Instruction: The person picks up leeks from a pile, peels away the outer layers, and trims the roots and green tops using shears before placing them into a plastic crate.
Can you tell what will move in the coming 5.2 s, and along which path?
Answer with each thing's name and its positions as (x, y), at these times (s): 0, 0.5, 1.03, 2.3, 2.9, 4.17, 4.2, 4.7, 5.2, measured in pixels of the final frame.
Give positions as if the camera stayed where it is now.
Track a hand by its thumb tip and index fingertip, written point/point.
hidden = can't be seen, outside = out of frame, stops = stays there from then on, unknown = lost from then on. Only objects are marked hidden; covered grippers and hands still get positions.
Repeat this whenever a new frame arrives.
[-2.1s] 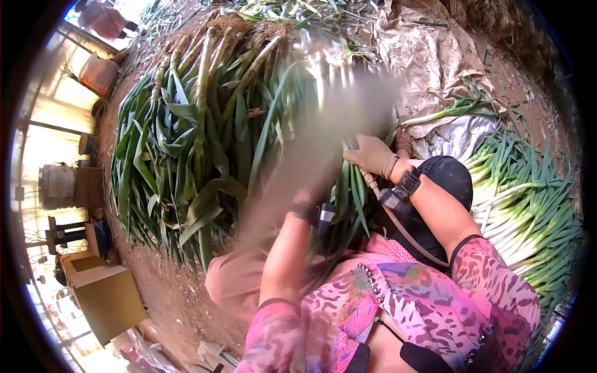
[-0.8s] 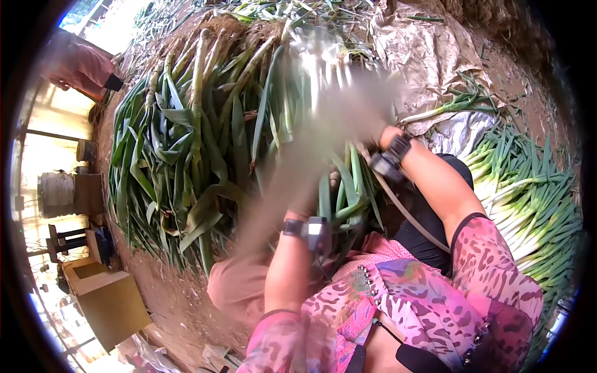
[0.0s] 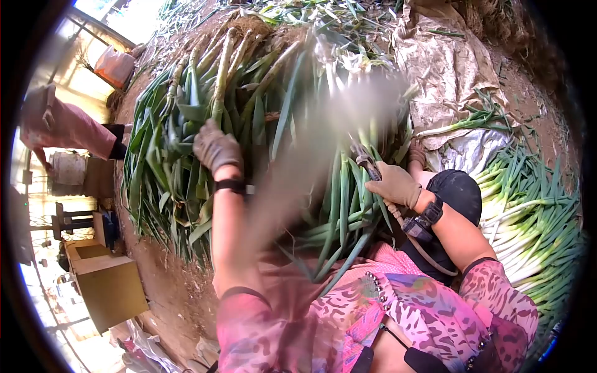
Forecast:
air blow gun with hose: (367, 164) (368, 166) (365, 191) (362, 182) (362, 158) hidden hidden hidden hidden
thick leek with roots: (217, 107) (299, 123) (324, 118) (325, 122) (320, 124) (230, 111) (233, 112) (263, 110) (305, 88)
bunch of long white leeks: (333, 89) (333, 89) (333, 89) (333, 89) (333, 89) (333, 89) (333, 89) (333, 74) (369, 55)
left hand: (234, 136)/(215, 127) (287, 152)/(273, 151) (321, 147)/(305, 143) (305, 145)/(303, 146) (296, 167)/(288, 165) (232, 137)/(230, 143) (235, 138)/(233, 145) (263, 140)/(259, 144) (352, 117)/(325, 130)
right hand: (368, 184)/(380, 175) (367, 182)/(378, 176) (361, 205)/(372, 195) (350, 187)/(360, 185) (347, 137)/(354, 143) (329, 121)/(337, 114) (326, 121)/(334, 113) (311, 111)/(314, 105) (314, 148)/(315, 139)

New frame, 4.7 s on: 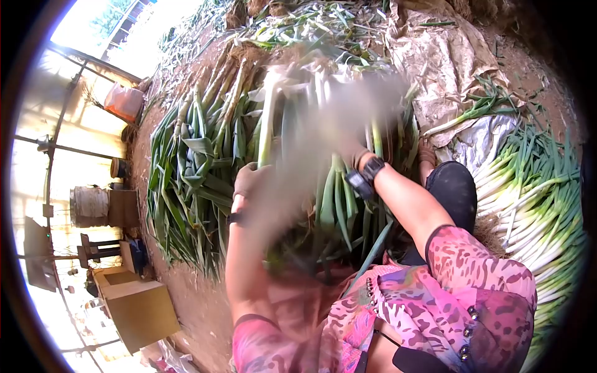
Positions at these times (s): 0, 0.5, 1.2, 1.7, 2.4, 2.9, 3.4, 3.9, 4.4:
thick leek with roots: (265, 140) (284, 133) (287, 175) (303, 160) (370, 201) (365, 221) (362, 240) (177, 225) (172, 274)
bunch of long white leeks: (321, 98) (317, 88) (345, 106) (323, 137) (373, 151) (376, 167) (378, 172) (176, 181) (169, 249)
strip of leek skin: hidden hidden (427, 103) (472, 28) hidden hidden hidden hidden hidden
strip of leek skin: hidden hidden hidden hidden hidden hidden hidden (366, 184) (353, 279)
left hand: (270, 165)/(268, 169) (324, 148)/(312, 156) (348, 203)/(331, 192) (337, 219)/(328, 205) (354, 202)/(338, 189) (349, 204)/(337, 197) (354, 207)/(341, 199) (232, 206)/(231, 201) (228, 251)/(229, 235)
right hand: (309, 133)/(312, 126) (307, 173)/(308, 163) (389, 125)/(425, 66) (479, 4)/outside (380, 90)/(372, 57) (365, 55)/(362, 45) (369, 27)/(371, 22) (388, 186)/(377, 177) (380, 272)/(381, 255)

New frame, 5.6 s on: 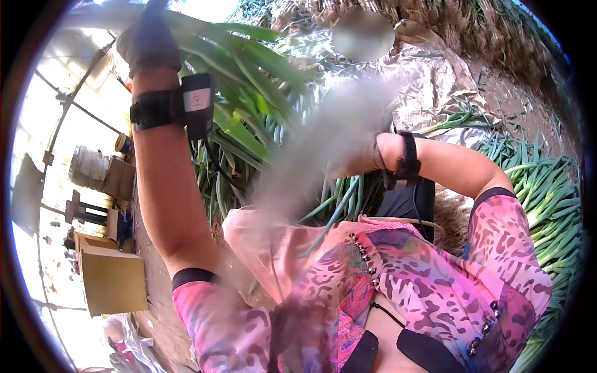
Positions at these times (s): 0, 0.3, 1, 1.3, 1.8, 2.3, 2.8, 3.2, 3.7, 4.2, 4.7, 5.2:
thick leek with roots: (107, 17) outside (572, 186) (543, 234) (538, 233) (528, 194) (528, 194) hidden hidden hidden hidden hidden
bunch of long white leeks: (121, 14) outside (570, 188) (536, 239) (527, 233) (525, 194) (525, 194) hidden hidden hidden hidden hidden
bunch of leeks with loose skins: (355, 137) (355, 137) (355, 137) (355, 137) (355, 137) (355, 137) (349, 125) (336, 113) (333, 110) (323, 91) stops
left hand: (154, 25)/(160, 4) (254, 13)/(245, 23) (527, 139)/(541, 133) (484, 120)/(493, 105) (360, 141)/(358, 131) (344, 151)/(337, 148) (356, 145)/(345, 145) (330, 124)/(334, 126) (331, 137)/(335, 135) (329, 99)/(333, 99) (342, 103)/(339, 96) (330, 125)/(331, 122)
right hand: (325, 160)/(318, 143) (381, 114)/(375, 91) (526, 170)/(524, 163) (523, 237)/(528, 233) (533, 225)/(534, 236) (418, 113)/(417, 109) (352, 132)/(359, 134) (341, 117)/(342, 115) (339, 119)/(336, 122) (327, 117)/(331, 108) (355, 66)/(366, 42) (393, 14)/(392, 18)

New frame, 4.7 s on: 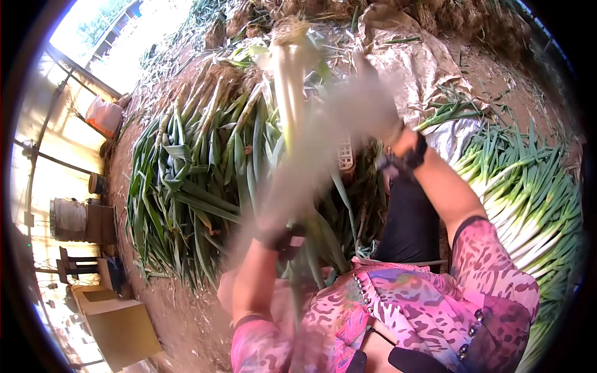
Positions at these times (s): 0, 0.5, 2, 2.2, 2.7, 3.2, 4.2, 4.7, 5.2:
bunch of leeks with loose skins: (295, 135) (295, 134) (258, 157) (223, 191) (212, 215) (181, 212) (495, 194) (537, 272) (530, 274)
outer leek leaf with pale sheath: hidden hidden (370, 59) (371, 84) hidden hidden hidden hidden hidden
left hand: (324, 168)/(317, 151) (310, 196)/(311, 187) (271, 210)/(269, 201) (251, 222)/(241, 204) (243, 240)/(238, 221) (216, 241)/(217, 222) (462, 230)/(461, 213) (464, 166)/(467, 136) (409, 186)/(406, 167)
right hand: (333, 93)/(347, 56) (379, 9)/(377, 13) (364, 23)/(364, 25) (361, 116)/(357, 124) (239, 46)/(215, 36) (214, 93)/(208, 44) (470, 194)/(477, 191) (545, 260)/(546, 265) (543, 260)/(550, 270)

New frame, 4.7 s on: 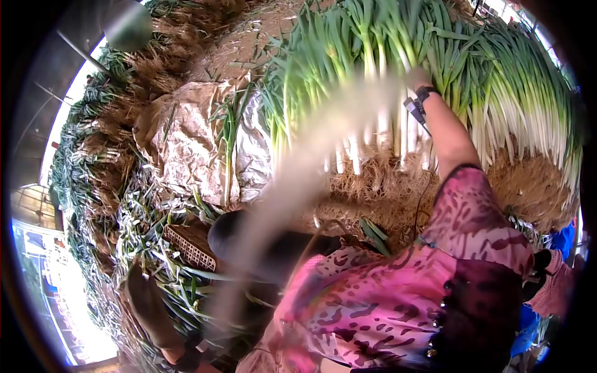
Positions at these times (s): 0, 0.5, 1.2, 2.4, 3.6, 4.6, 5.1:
bunch of leeks with loose skins: (410, 93) (409, 104) (292, 150) hidden hidden hidden hidden
leek with muddy stalk: hidden hidden hidden (160, 311) (156, 357) (172, 307) (163, 299)
handful of leek leaf scraps: hidden hidden hidden (155, 260) (150, 249) (180, 205) (139, 223)
left hand: (148, 280)/(135, 265) (185, 286)/(177, 276) (206, 318)/(206, 316) (172, 310)/(166, 308) (149, 357)/(152, 349) (173, 305)/(166, 309) (175, 300)/(164, 303)
right hand: (403, 73)/(413, 70) (402, 77)/(422, 65) (209, 182)/(211, 170) (172, 287)/(176, 280) (188, 277)/(188, 271) (182, 218)/(184, 212) (136, 218)/(135, 214)

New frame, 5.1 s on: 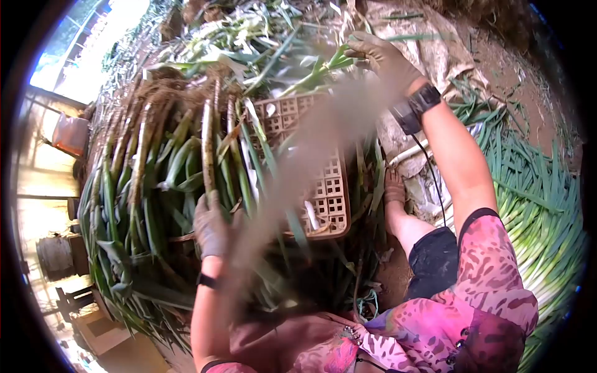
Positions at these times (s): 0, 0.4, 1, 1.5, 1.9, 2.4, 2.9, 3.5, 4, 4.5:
air blow gun with hose: hidden hidden hidden hidden hidden (376, 227) (272, 306) (292, 314) (312, 307) (309, 315)
leek with muddy stalk: (209, 173) (214, 221) stops
slender leek with loose leaves: (239, 168) (241, 223) (250, 252) (244, 268) (251, 259) (244, 247) (264, 252) (282, 265) (295, 255) (296, 263)
left hand: (237, 210)/(211, 192) (264, 239)/(286, 217) (247, 300)/(257, 293) (243, 316)/(246, 306) (254, 309)/(256, 300) (252, 309)/(252, 298) (270, 298)/(276, 289) (283, 304)/(285, 293) (295, 294)/(296, 289) (287, 297)/(293, 290)
right hand: (352, 51)/(346, 42) (296, 316)/(293, 296) (382, 343)/(388, 323) (352, 251)/(364, 243) (370, 244)/(375, 240) (375, 241)/(377, 235) (274, 308)/(278, 299) (294, 335)/(305, 317) (312, 327)/(325, 308) (313, 336)/(323, 314)

